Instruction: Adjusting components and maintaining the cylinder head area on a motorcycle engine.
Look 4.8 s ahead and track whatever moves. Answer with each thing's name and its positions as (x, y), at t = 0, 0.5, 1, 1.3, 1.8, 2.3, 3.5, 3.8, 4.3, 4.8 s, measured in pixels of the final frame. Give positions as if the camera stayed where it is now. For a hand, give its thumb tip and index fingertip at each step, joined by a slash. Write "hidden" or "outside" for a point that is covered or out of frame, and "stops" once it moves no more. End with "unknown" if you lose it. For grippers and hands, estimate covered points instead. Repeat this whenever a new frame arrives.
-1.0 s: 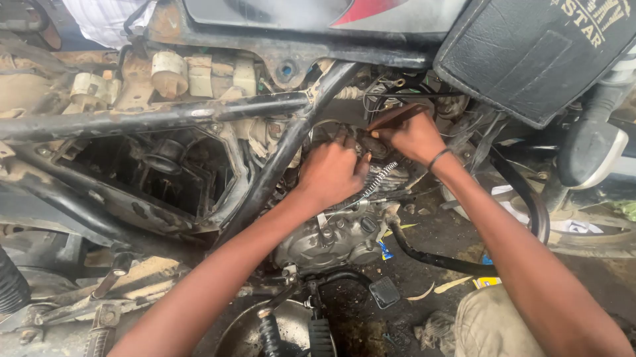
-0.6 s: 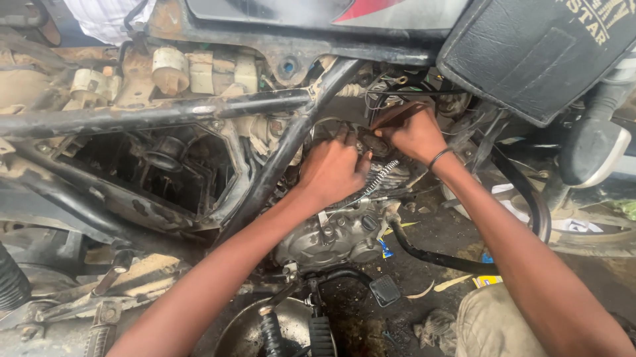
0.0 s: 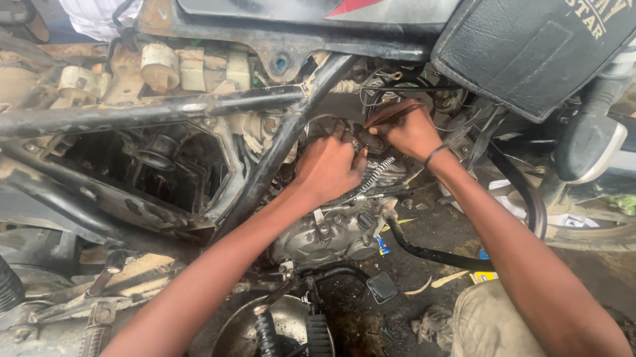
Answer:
right hand: (374, 131)/(369, 122) (373, 132)/(367, 124) (375, 135)/(370, 127) (374, 133)/(368, 126) (380, 132)/(377, 122) (377, 129)/(375, 120) (379, 125)/(383, 109) (385, 126)/(387, 105) (385, 128)/(391, 110) (384, 127)/(383, 111)

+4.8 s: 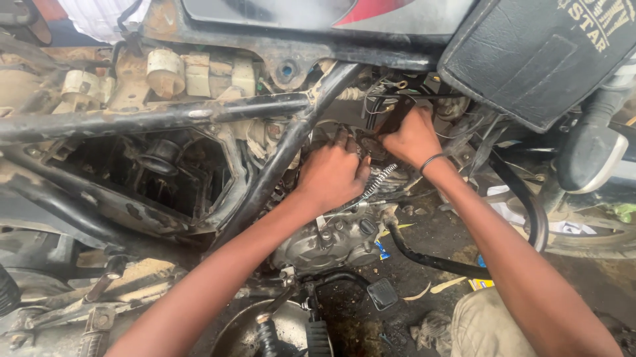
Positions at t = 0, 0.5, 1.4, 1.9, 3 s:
flat dark brown scraper blade: (395, 116) (393, 116) (389, 121) (395, 121) (408, 123)
right hand: (385, 133)/(384, 117) (381, 132)/(381, 120) (379, 138)/(379, 128) (378, 141)/(369, 133) (387, 152)/(378, 146)

